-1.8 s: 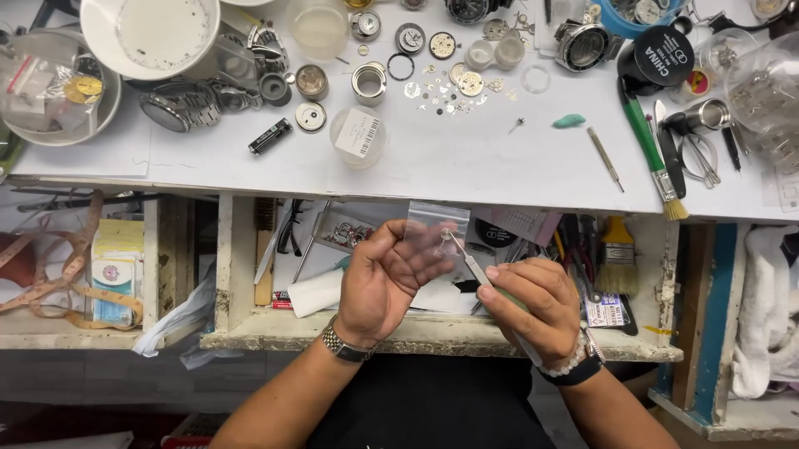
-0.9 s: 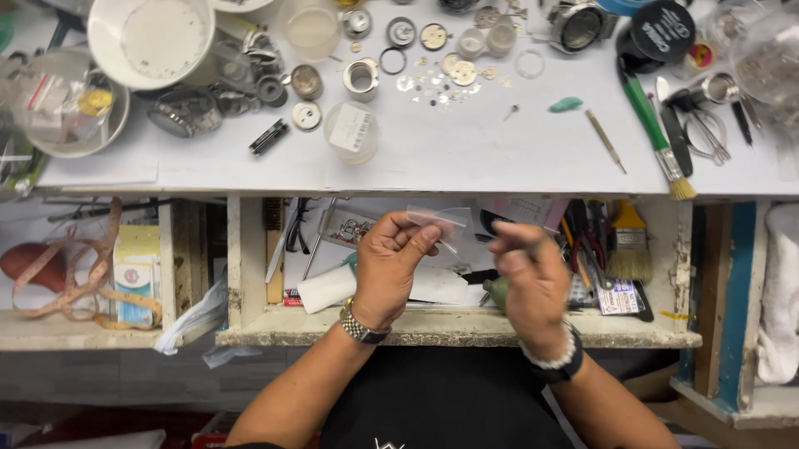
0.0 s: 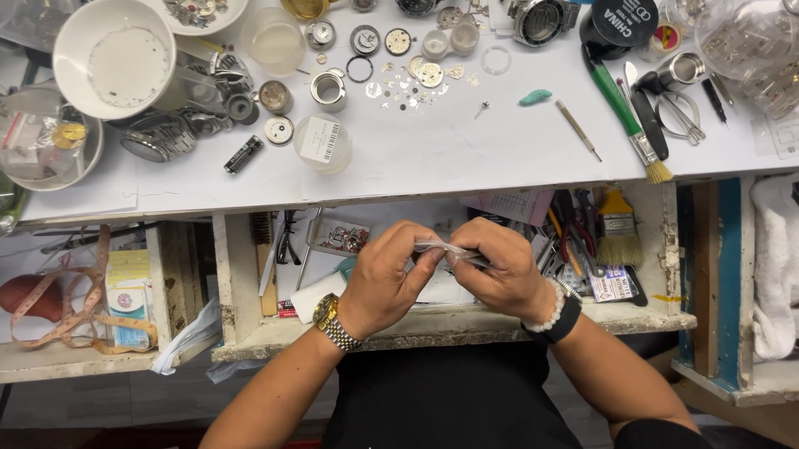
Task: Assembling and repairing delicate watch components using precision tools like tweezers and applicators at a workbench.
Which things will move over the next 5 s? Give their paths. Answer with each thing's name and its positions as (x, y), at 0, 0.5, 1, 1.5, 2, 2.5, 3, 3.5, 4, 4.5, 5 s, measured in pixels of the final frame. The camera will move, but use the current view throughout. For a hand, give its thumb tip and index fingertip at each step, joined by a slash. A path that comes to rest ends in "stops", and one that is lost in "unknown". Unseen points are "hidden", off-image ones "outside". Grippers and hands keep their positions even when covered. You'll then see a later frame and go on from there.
small clear zip bag: (442, 248) (454, 249) (447, 225) (422, 228) (400, 216) (413, 223) (422, 225) (434, 228) (433, 229) (429, 227) (427, 224)
steel tweezers: (474, 258) (483, 255) (477, 226) (608, 219) (483, 266) (472, 257) (477, 256) (476, 251) (471, 254) (468, 249) (468, 246)
left hand: (442, 247)/(440, 243) (448, 252)/(451, 253) (450, 230)/(447, 225) (419, 230)/(418, 219) (407, 223)/(413, 218) (420, 227)/(418, 223) (427, 227)/(431, 223) (442, 237)/(434, 229) (443, 244)/(436, 239) (449, 238)/(446, 233) (444, 233)/(445, 232)
right hand: (445, 253)/(446, 254) (451, 253)/(456, 261) (452, 234)/(458, 237) (600, 220)/(575, 198) (493, 291)/(480, 286) (453, 254)/(452, 231) (458, 247)/(455, 227) (458, 244)/(453, 237) (452, 242)/(444, 249) (455, 237)/(446, 252) (458, 232)/(445, 247)

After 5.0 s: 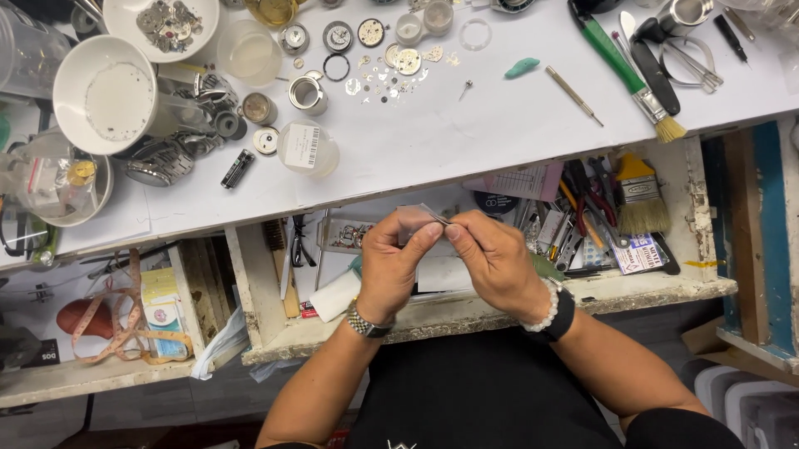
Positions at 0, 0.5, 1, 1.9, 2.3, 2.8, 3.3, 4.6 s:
small clear zip bag: (421, 217) (421, 222) (425, 231) (453, 213) (456, 215) (454, 213) (452, 209) (444, 215)
steel tweezers: (464, 234) (466, 234) (468, 232) (463, 232) (465, 234) (466, 231) (476, 232) (480, 224)
right hand: (452, 221)/(442, 238) (453, 220)/(444, 236) (454, 221)/(445, 235) (450, 227)/(443, 237) (450, 226)/(450, 239) (454, 221)/(454, 241) (455, 224)/(450, 229) (476, 230)/(473, 222)

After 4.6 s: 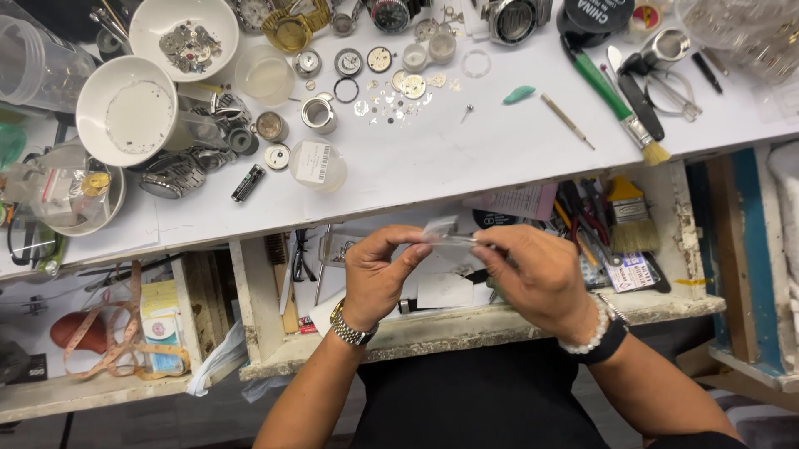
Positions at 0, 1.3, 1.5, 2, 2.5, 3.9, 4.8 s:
small clear zip bag: (443, 233) hidden hidden (468, 249) stops
steel tweezers: (481, 241) (486, 225) (478, 264) (409, 299) (430, 200) (434, 186) (435, 196)
teal cleaning putty: (518, 95) (518, 95) (518, 95) (516, 90) (541, 126) (565, 100) (529, 129)
tiny round metal watch part: hidden (473, 120) (473, 120) (473, 120) (473, 120) (473, 120) (474, 146)
left hand: (431, 247)/(427, 234) (459, 272)/(456, 267) (455, 252)/(459, 266) (444, 262)/(439, 230) (459, 166)/(452, 150) (452, 154)/(453, 147) (452, 188)/(455, 184)
right hand: (476, 246)/(474, 238) (495, 245)/(493, 229) (472, 274)/(477, 257) (515, 92)/(526, 85) (515, 123)/(530, 110) (550, 103)/(561, 80) (502, 124)/(499, 117)

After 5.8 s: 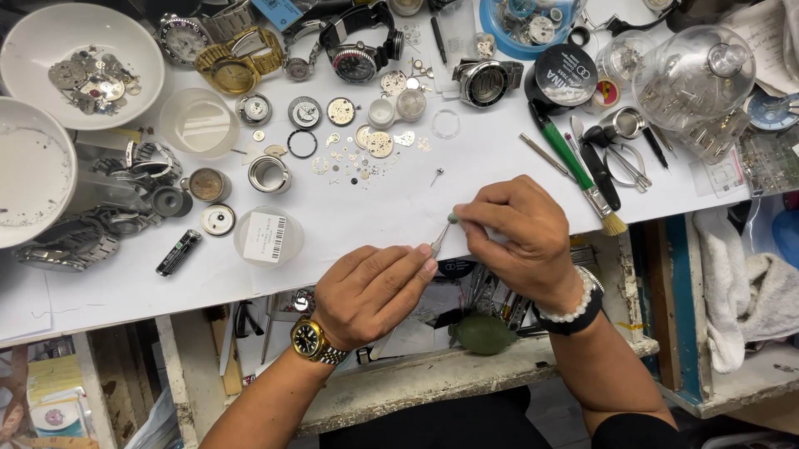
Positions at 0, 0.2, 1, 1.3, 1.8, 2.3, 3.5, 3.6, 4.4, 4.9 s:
teal cleaning putty: (454, 217) (455, 219) (467, 208) (455, 218) (464, 210) (463, 216) (459, 219) (467, 217) (494, 190) (484, 195)
tiny round metal watch part: (451, 220) (450, 220) (453, 218) (451, 219) (455, 216) (455, 218) (455, 220) (457, 218) (454, 208) (452, 202)
left hand: (431, 270)/(435, 266) (431, 271)/(436, 267) (433, 272)/(437, 267) (433, 271)/(438, 267) (434, 272)/(442, 268) (433, 270)/(441, 266) (435, 268)/(440, 265) (435, 269)/(441, 266) (439, 269)/(438, 253) (430, 265)/(428, 252)
right hand: (466, 213)/(455, 213) (469, 208)/(458, 210) (477, 205)/(467, 207) (466, 215)/(457, 214) (474, 207)/(465, 204) (471, 213)/(465, 210) (475, 219)/(466, 223) (479, 217)/(470, 219) (512, 192)/(501, 183) (511, 192)/(502, 174)

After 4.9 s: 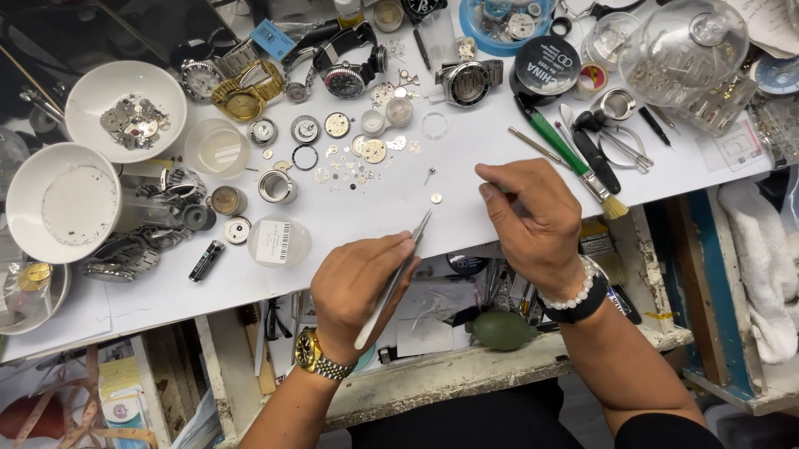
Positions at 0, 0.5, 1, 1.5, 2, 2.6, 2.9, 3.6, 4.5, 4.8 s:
steel tweezers: (393, 279) (401, 276) (405, 270) (405, 270) (402, 280) (410, 273) stops
teal cleaning putty: (466, 189) (457, 194) (449, 200) (445, 203) (476, 187) (451, 196) (452, 195) (450, 204) stops
left hand: (418, 257)/(414, 244) (419, 252)/(422, 244) (417, 257)/(424, 252) (421, 256)/(425, 251) stops
right hand: (491, 183)/(480, 167) (495, 181)/(483, 187) (461, 201)/(451, 190) (456, 196)/(448, 195) (490, 186)/(477, 174) (463, 198)/(451, 194) (464, 198)/(452, 194) (464, 205)/(454, 204) (459, 210)/(456, 208) (465, 205)/(455, 205)

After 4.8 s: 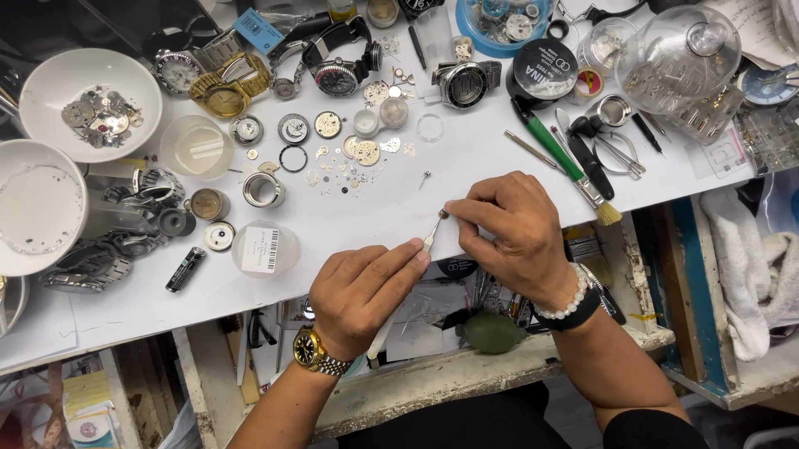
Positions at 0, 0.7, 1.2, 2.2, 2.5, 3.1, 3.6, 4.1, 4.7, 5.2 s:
steel tweezers: (406, 287) (407, 287) (404, 286) (388, 281) (391, 269) (381, 267) stops
teal cleaning putty: (447, 210) (452, 210) (456, 213) (457, 208) (448, 211) (434, 222) (431, 222) (433, 221) (431, 223) (442, 214)
tiny round metal watch part: (443, 213) (445, 215) (443, 214) (439, 216) (445, 220) (430, 230) (428, 229) (429, 228) (428, 230) (435, 224)
left hand: (423, 265)/(428, 256) (425, 266)/(431, 259) (423, 267)/(429, 261) (417, 263)/(415, 247) (419, 253)/(412, 243) stops
right hand: (463, 210)/(452, 210) (464, 211)/(455, 212) (463, 213)/(456, 210) (469, 208)/(458, 203) (461, 211)/(450, 206) (445, 222)/(436, 221) (444, 221)/(433, 221) (443, 220)/(434, 218) (441, 224)/(431, 221) (455, 215)/(442, 209)

